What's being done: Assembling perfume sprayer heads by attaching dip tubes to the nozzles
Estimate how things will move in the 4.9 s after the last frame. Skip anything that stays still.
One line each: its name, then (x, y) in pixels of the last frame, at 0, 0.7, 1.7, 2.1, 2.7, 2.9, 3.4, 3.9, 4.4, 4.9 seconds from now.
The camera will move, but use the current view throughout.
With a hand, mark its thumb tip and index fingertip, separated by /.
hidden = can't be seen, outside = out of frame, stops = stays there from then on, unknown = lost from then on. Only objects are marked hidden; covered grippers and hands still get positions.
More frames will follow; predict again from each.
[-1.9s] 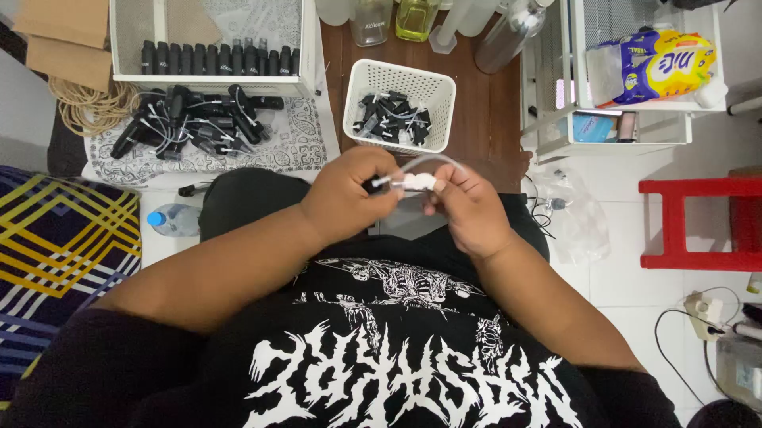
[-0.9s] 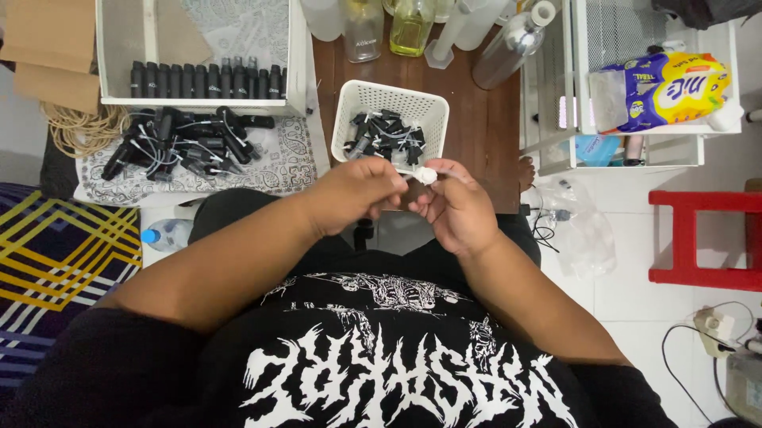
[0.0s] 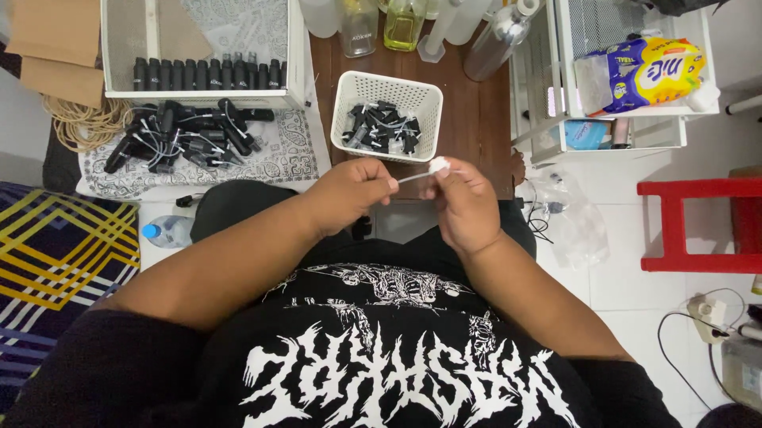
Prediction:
crumpled white tissue: (439, 165) (402, 180) (395, 188) (470, 149) (436, 142) (427, 139) (407, 135) (396, 147) (425, 189) (446, 201)
black sprayer head: hidden hidden hidden hidden (361, 198) (352, 188) (332, 154) (345, 142) (396, 177) (419, 188)
thin clear dip tube: (416, 177) (429, 187) (419, 180) (404, 184) (394, 164) (370, 164) hidden hidden hidden hidden
left hand: (391, 186)/(392, 192) (382, 193)/(381, 205) (380, 193)/(379, 208) (372, 193)/(371, 204) (374, 180)/(376, 193) (365, 169)/(366, 180) (328, 147)/(345, 133) (339, 131)/(355, 120) (388, 161)/(398, 155) (415, 171)/(414, 181)
right hand: (436, 169)/(433, 162) (404, 185)/(403, 173) (385, 191)/(386, 187) (462, 150)/(459, 149) (378, 166)/(375, 174) (373, 153)/(369, 161) (394, 138)/(403, 130) (371, 169)/(373, 119) (378, 201)/(393, 148) (398, 206)/(403, 170)

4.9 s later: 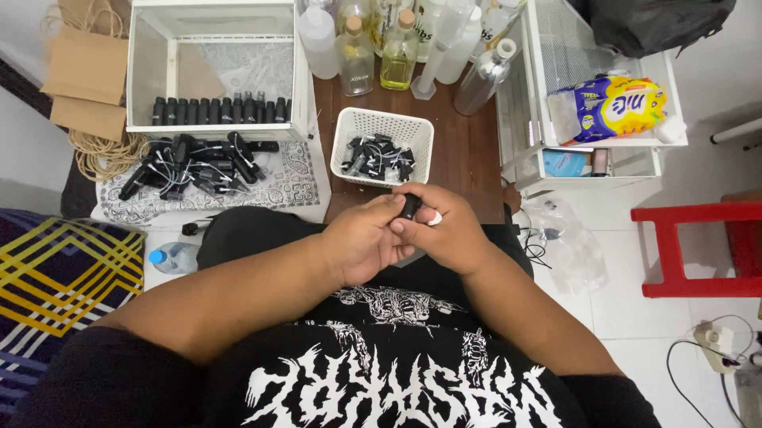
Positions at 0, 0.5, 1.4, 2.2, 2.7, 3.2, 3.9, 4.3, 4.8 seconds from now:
crumpled white tissue: (435, 219) (427, 219) (419, 214) (457, 215) (457, 214) (455, 215) (451, 192) (412, 211) (413, 232)
black sprayer head: hidden hidden hidden hidden hidden (253, 162) (279, 164) hidden hidden
thin clear dip tube: hidden hidden hidden hidden hidden hidden hidden (427, 182) (429, 208)
left hand: (405, 192)/(405, 201) (402, 204)/(396, 210) (403, 206)/(406, 204) (324, 160)/(318, 158) (264, 163)/(247, 167) (261, 165)/(253, 162) (277, 150)/(291, 148) (389, 224)/(393, 242) (399, 239)/(401, 254)
right hand: (390, 224)/(395, 191) (388, 221)/(388, 203) (384, 218)/(385, 197) (457, 202)/(450, 207) (461, 201)/(451, 206) (461, 207)/(450, 207) (448, 195)/(447, 185) (411, 213)/(408, 187) (411, 228)/(408, 218)

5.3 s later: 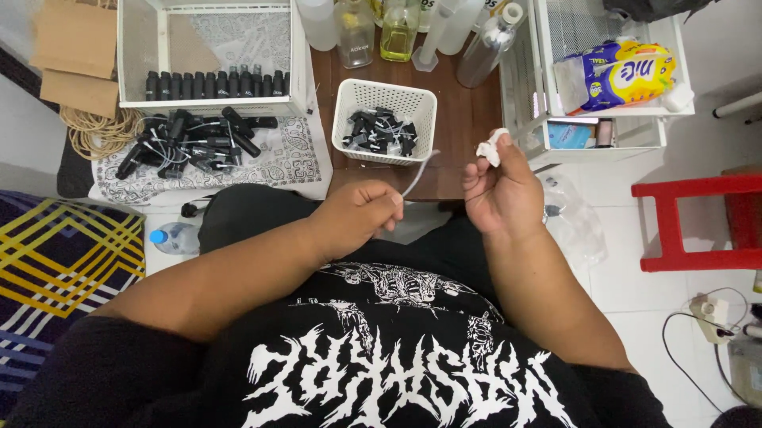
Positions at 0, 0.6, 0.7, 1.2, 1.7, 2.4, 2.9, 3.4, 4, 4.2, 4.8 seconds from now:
crumpled white tissue: (491, 147) (423, 192) (424, 186) (417, 161) (448, 128) (423, 138) (428, 130) (388, 164) (389, 196) (391, 202) (392, 185)
black sprayer head: hidden hidden hidden (369, 198) (350, 186) (360, 169) (365, 173) (383, 185) hidden hidden hidden
thin clear dip tube: (420, 174) (430, 168) (422, 174) (404, 163) (458, 121) hidden hidden hidden hidden hidden hidden
left hand: (398, 202)/(402, 216) (399, 204)/(400, 217) (395, 202)/(397, 216) (377, 184)/(388, 195) (352, 173)/(364, 181) (365, 179)/(367, 158) (370, 182)/(360, 165) (385, 194)/(387, 181) (379, 198)/(384, 198) (384, 206)/(384, 203) (376, 200)/(376, 201)
right hand: (503, 140)/(495, 138) (416, 187)/(414, 184) (418, 177)/(417, 176) (411, 150)/(412, 154) (443, 120)/(445, 125) (405, 141)/(424, 135) (425, 133)/(427, 131) (390, 161)/(386, 155) (393, 200)/(387, 186) (390, 200)/(388, 200) (391, 178)/(387, 185)

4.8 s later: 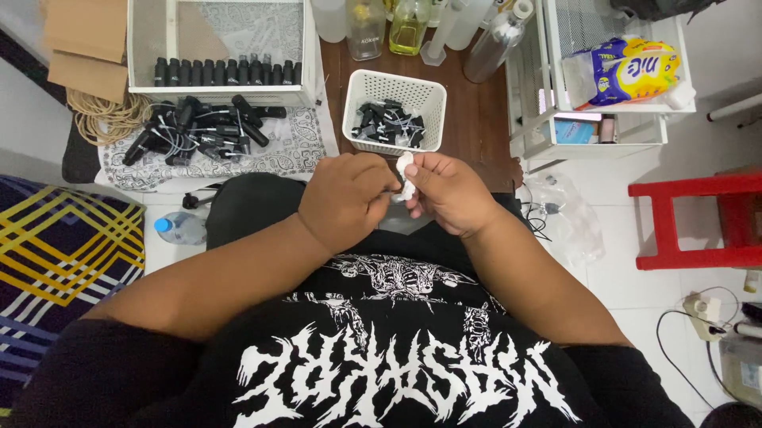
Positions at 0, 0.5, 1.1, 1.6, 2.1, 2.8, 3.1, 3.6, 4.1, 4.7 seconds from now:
crumpled white tissue: (405, 174) (407, 178) (421, 200) (473, 181) (542, 155) (415, 208) (417, 204) (422, 195) stops
black sprayer head: hidden (380, 187) (390, 191) (396, 195) (389, 196) (399, 184) (408, 180) stops
small clear plastic cap: hidden (393, 186) (404, 187) (472, 167) (560, 142) hidden hidden hidden hidden hidden
left hand: (391, 187)/(392, 187) (400, 191)/(396, 170) (411, 203)/(400, 184) (408, 201)/(384, 204) (386, 185)/(382, 229) (398, 194)/(404, 168) (397, 188)/(395, 137) (406, 189)/(399, 171) stops
right hand: (405, 166)/(400, 174) (406, 171)/(403, 180) (416, 180)/(408, 193) (402, 176)/(411, 203) (578, 131)/(546, 145) (415, 180)/(389, 174) (419, 190)/(400, 165) (406, 207)/(404, 168) stops

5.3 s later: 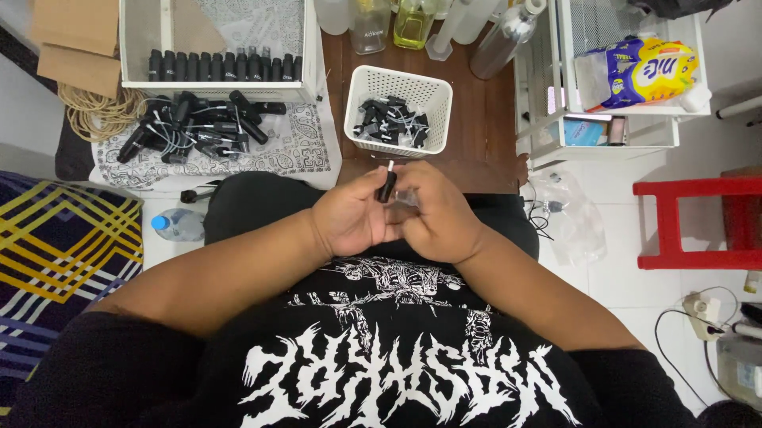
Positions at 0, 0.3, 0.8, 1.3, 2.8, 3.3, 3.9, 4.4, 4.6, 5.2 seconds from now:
crumpled white tissue: (425, 192) (424, 186) (423, 176) (399, 184) (413, 203) (437, 178) (448, 177) (440, 183) (443, 175) (480, 181)
black sprayer head: (387, 185) (375, 181) (385, 187) hidden hidden (414, 179) (385, 109) hidden hidden hidden
small clear plastic cap: (399, 212) (387, 204) hidden hidden hidden hidden hidden (396, 110) (387, 108) (436, 173)
left hand: (388, 171)/(404, 175) (377, 165)/(392, 168) (402, 197)/(405, 186) (395, 195)/(385, 177) (414, 213)/(415, 206) (435, 179)/(414, 188) (393, 119)/(393, 124) (399, 106)/(403, 96) (376, 86)/(400, 101) (428, 171)/(447, 161)
right hand: (401, 209)/(390, 180) (393, 195)/(385, 175) (421, 189)/(420, 165) (403, 193)/(389, 167) (408, 197)/(405, 213) (433, 177)/(433, 188) (445, 171)/(446, 176) (439, 179)/(439, 176) (444, 172)/(442, 168) (481, 187)/(488, 165)

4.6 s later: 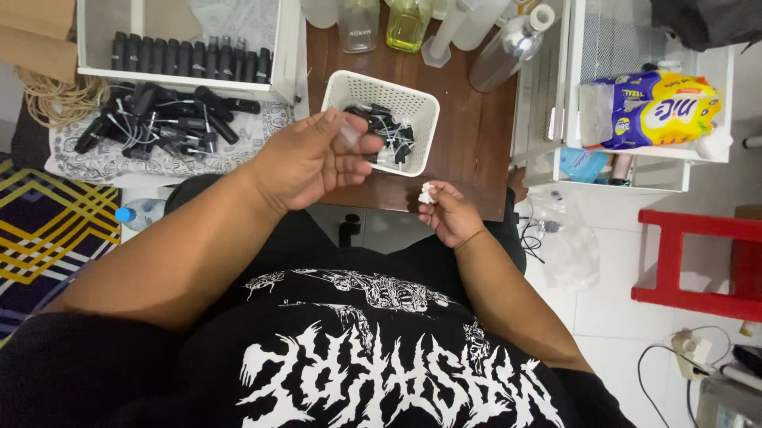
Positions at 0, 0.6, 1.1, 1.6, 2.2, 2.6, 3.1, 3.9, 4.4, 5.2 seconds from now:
crumpled white tissue: (427, 193) (437, 236) (401, 259) (385, 274) (384, 265) (380, 271) (377, 259) (373, 275) (366, 257) (377, 276)
small clear plastic cap: (348, 134) (369, 239) (378, 257) (373, 263) (369, 269) (373, 257) (368, 249) (358, 271) (352, 253) (358, 290)
left hand: (336, 109)/(364, 126) (352, 244)/(390, 221) (386, 275)/(399, 239) (378, 280)/(384, 244) (376, 286)/(378, 256) (379, 276)/(383, 245) (375, 261)/(379, 241) (372, 285)/(376, 255) (361, 269)/(360, 246) (366, 295)/(378, 279)
right hand: (429, 189)/(428, 184) (437, 243)/(448, 218) (400, 271)/(417, 259) (388, 286)/(395, 280) (393, 268)/(401, 258) (391, 277)/(391, 266) (381, 276)/(386, 257) (382, 275)/(382, 272) (372, 277)/(375, 243) (378, 273)/(383, 282)

